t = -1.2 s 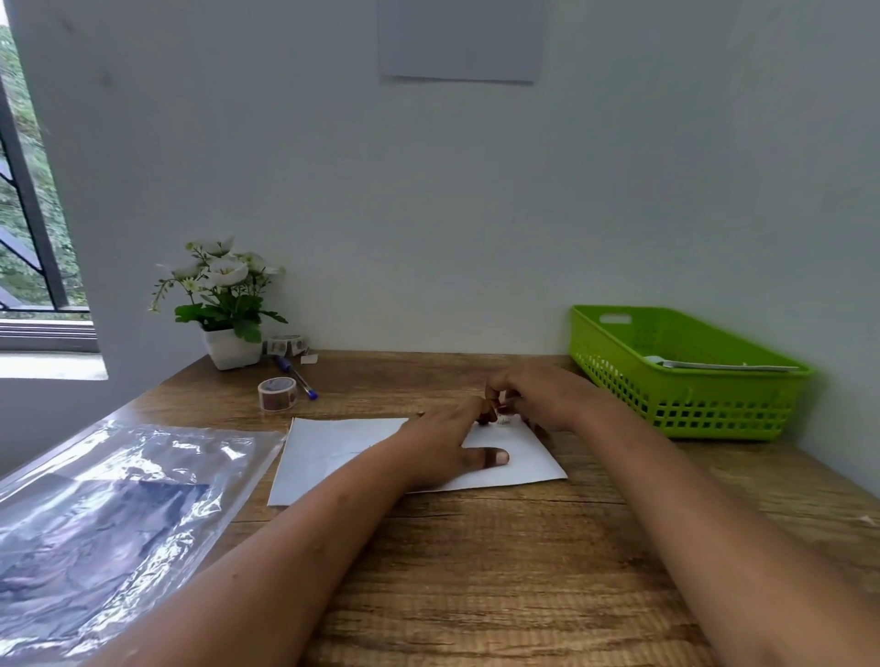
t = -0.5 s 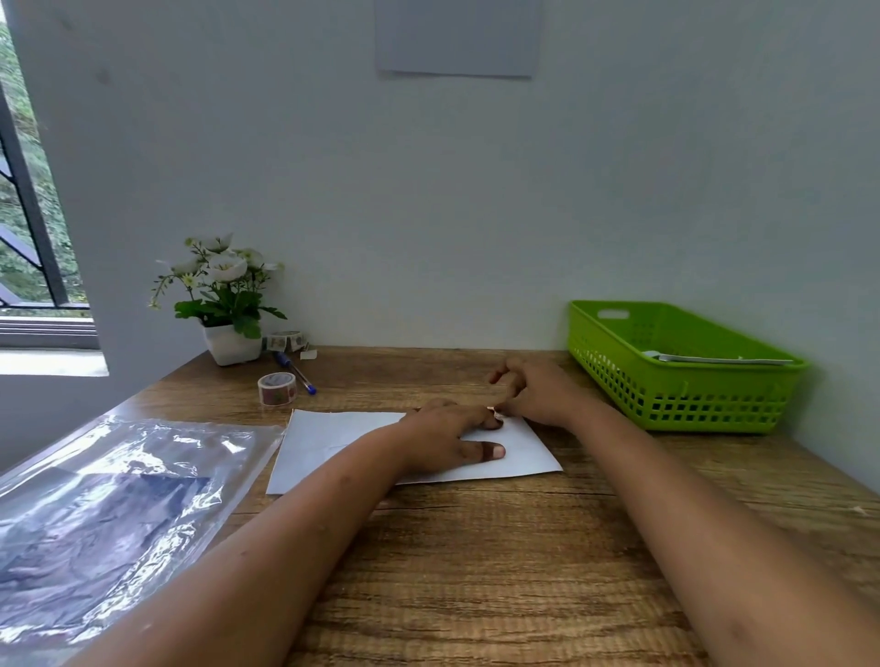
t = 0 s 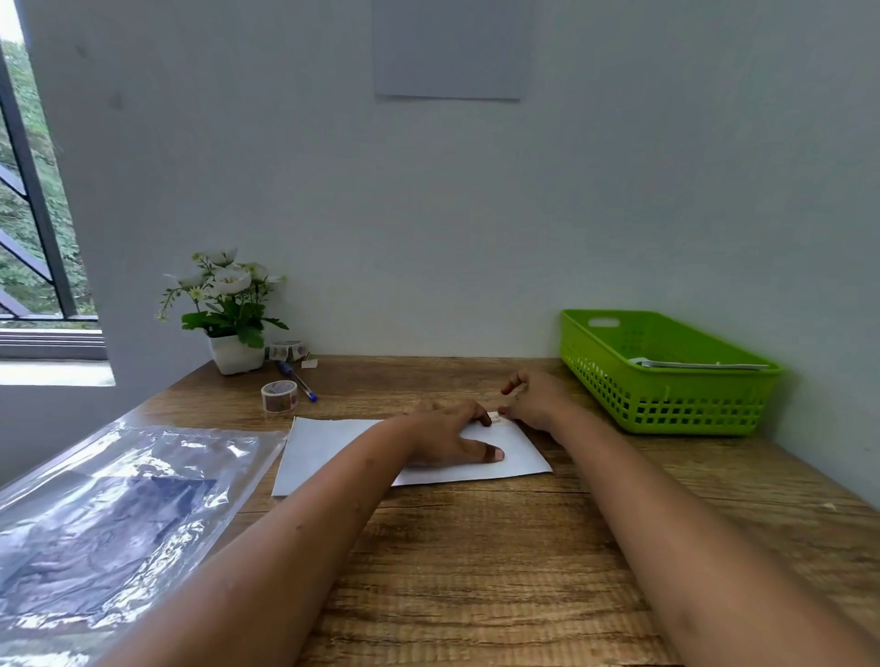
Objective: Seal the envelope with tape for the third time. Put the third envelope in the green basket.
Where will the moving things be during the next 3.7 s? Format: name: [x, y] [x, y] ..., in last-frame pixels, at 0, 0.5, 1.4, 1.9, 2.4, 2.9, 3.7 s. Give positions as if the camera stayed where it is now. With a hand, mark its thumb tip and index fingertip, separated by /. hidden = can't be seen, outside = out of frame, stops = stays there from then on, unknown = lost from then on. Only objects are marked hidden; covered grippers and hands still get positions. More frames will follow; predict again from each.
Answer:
white envelope: [408, 454] [408, 454] [412, 451] [475, 292] [576, 262] [664, 318] [645, 342]
left hand: [500, 450]/[487, 419] [507, 452]/[489, 410] [329, 422]/[310, 387] [355, 339]/[363, 313] [520, 308]/[514, 296] [655, 324]/[628, 315] [632, 328]/[612, 337]
right hand: [495, 411]/[503, 392] [493, 424]/[509, 397] [499, 452]/[524, 451] [507, 338]/[536, 357] [579, 285]/[590, 260] [691, 324]/[699, 318] [688, 328]/[694, 331]

